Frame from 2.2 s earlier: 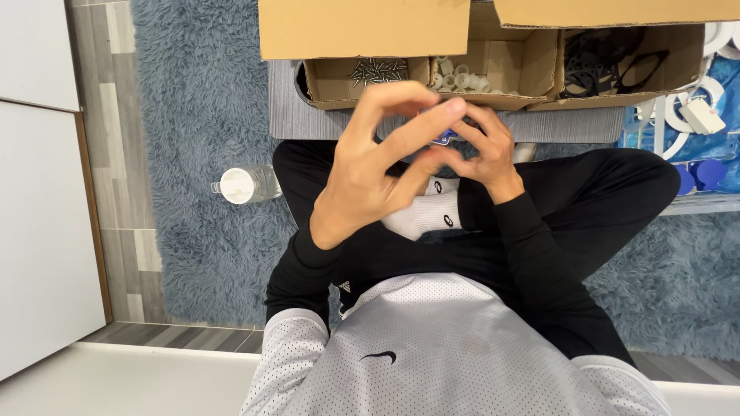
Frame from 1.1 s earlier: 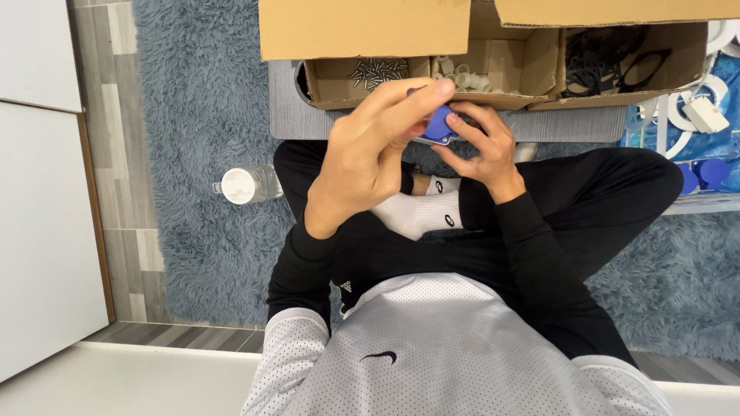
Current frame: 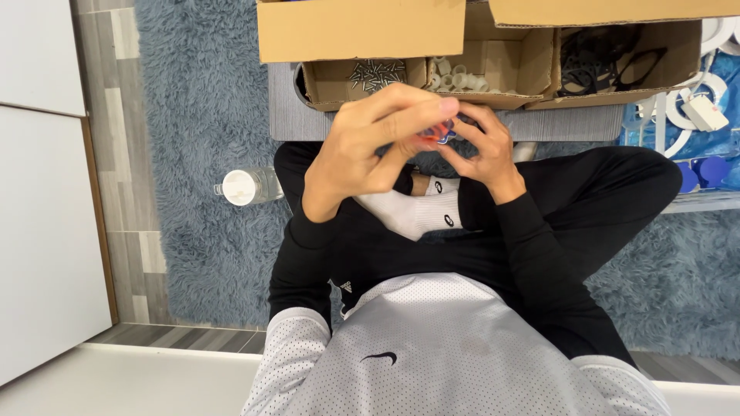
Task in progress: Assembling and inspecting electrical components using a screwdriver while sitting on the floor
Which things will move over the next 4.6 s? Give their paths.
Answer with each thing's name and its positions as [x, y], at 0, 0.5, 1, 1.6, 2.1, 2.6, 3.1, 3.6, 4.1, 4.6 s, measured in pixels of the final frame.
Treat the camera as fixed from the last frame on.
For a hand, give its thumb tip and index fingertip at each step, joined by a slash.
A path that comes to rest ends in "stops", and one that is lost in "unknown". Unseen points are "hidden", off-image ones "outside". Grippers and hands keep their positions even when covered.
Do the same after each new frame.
orange-handled screwdriver: [430, 132] [315, 91] [356, 81] [349, 89] [327, 100] [319, 118] [315, 177] [337, 181] [334, 179] [321, 194]
white socket box with blue lid: [443, 131] [431, 124] [432, 123] [432, 123] [433, 121] stops
small metal screw: hidden hidden hidden hidden hidden hidden [449, 161] [458, 181] [454, 177] [442, 183]
left hand: [431, 131]/[451, 107] [316, 105]/[246, 79] [365, 86]/[333, 77] [359, 95]/[325, 92] [342, 107]/[289, 111] [323, 130]/[249, 134] [299, 186]/[223, 171] [323, 186]/[266, 166] [322, 187]/[265, 168] [307, 198]/[251, 185]
right hand: [435, 140]/[447, 122] [431, 142]/[444, 118] [431, 141]/[445, 117] [432, 141]/[444, 116] [435, 140]/[441, 114] [435, 137]/[441, 113] [456, 146]/[459, 122] [462, 179]/[455, 170] [460, 178]/[457, 169] [450, 183]/[450, 175]

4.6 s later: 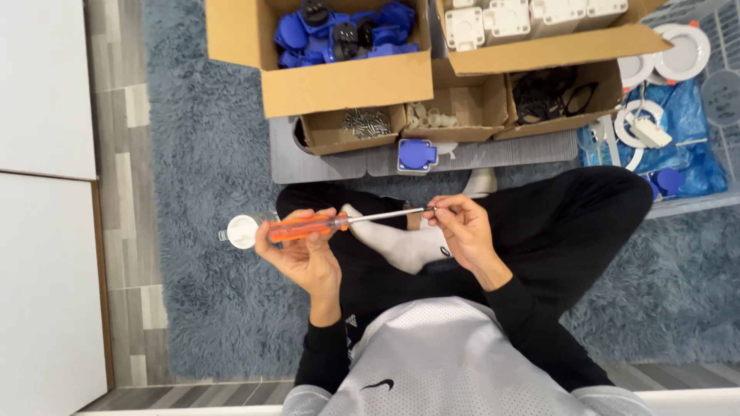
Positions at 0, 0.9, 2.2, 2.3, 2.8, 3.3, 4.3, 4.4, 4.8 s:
orange-handled screwdriver: [324, 225] [265, 273] [336, 288] [343, 279] [386, 280] [384, 282] [467, 299] [457, 292] [381, 281]
small metal screw: [430, 208] [367, 240] [423, 238] [429, 231] [478, 230] [467, 231] [501, 267] [491, 260] [444, 251]
left hand: [312, 229]/[262, 222] [255, 280]/[206, 279] [348, 305]/[281, 305] [357, 298]/[303, 289] [398, 304]/[382, 279] [401, 305]/[386, 279] [472, 310]/[457, 311] [464, 309]/[448, 308] [391, 289]/[352, 285]
right hand: [438, 209]/[437, 203] [387, 238]/[386, 231] [431, 233]/[428, 239] [437, 227]/[434, 232] [483, 223]/[482, 231] [473, 225]/[469, 232] [492, 251]/[486, 250] [487, 249]/[481, 248] [450, 239]/[440, 240]

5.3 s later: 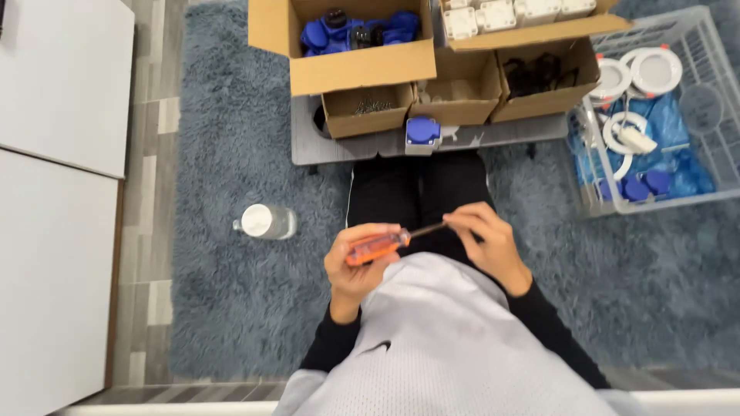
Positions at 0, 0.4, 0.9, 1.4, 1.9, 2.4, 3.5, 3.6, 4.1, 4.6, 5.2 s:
orange-handled screwdriver: [386, 243] [385, 250] [338, 222] [336, 161] [358, 123] [385, 108] [394, 106] stops
small metal screw: [446, 223] [439, 223] [410, 197] [399, 159] [403, 152] hidden hidden hidden hidden hidden hidden
left hand: [402, 259]/[377, 233] [411, 255]/[366, 231] [358, 224]/[285, 213] [352, 160]/[282, 140] [377, 127]/[329, 89] [407, 124]/[376, 79] [403, 105]/[403, 75] [410, 107]/[399, 74] [396, 110]/[402, 73] stops
right hand: [455, 225]/[446, 222] [448, 224]/[439, 226] [420, 187]/[429, 161] [408, 153]/[420, 122] [417, 163]/[415, 129] stops

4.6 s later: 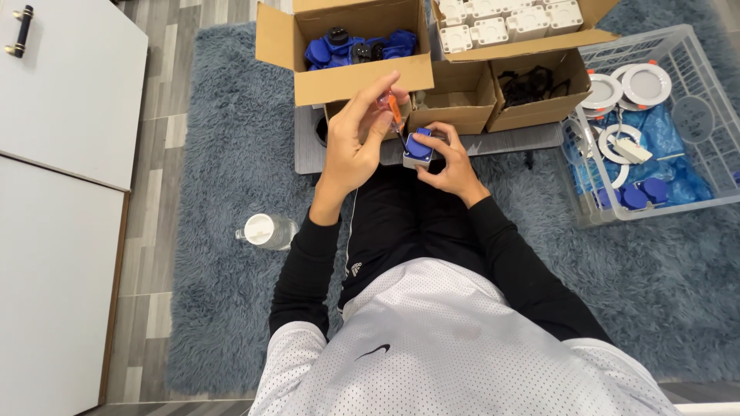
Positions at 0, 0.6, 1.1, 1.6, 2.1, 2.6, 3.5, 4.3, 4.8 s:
left hand: [390, 110]/[394, 75] [389, 106]/[395, 73] [403, 108]/[391, 72] [400, 115]/[409, 83] [388, 108]/[404, 78] [402, 113]/[405, 82] [401, 114]/[404, 82] [414, 118]/[405, 83] [398, 112]/[401, 80]

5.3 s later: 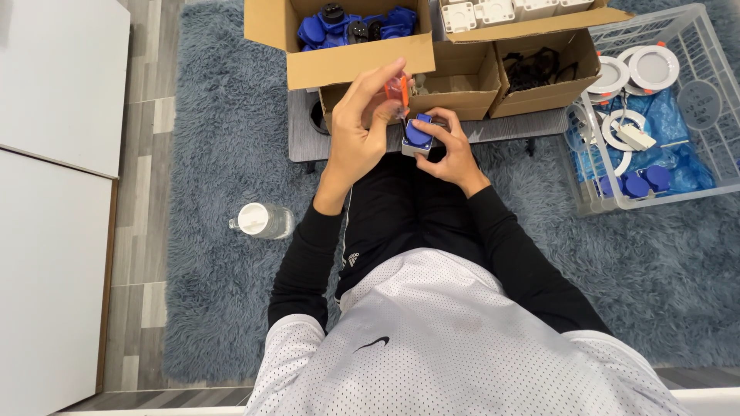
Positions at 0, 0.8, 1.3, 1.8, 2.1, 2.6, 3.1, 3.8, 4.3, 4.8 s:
orange-handled screwdriver: [399, 92] [398, 91] [400, 96] [410, 104] [405, 100] [402, 98] [399, 98] [406, 99] stops
left hand: [394, 95]/[401, 63] [400, 97]/[402, 63] [418, 104]/[406, 66] [406, 107]/[422, 79] [419, 108]/[411, 74] [403, 109]/[410, 68] [397, 106]/[408, 64] [406, 107]/[418, 66] [399, 103]/[414, 66] [408, 108]/[407, 62]

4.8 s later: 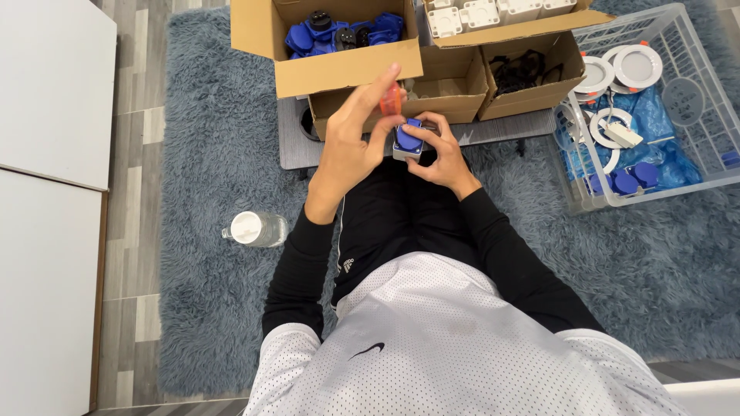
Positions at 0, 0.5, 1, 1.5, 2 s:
orange-handled screwdriver: [392, 101] [390, 104] [385, 101] [384, 103] [342, 170]
left hand: [397, 114]/[393, 70] [411, 119]/[390, 72] [389, 114]/[379, 61] [398, 121]/[393, 91] [348, 182]/[338, 164]

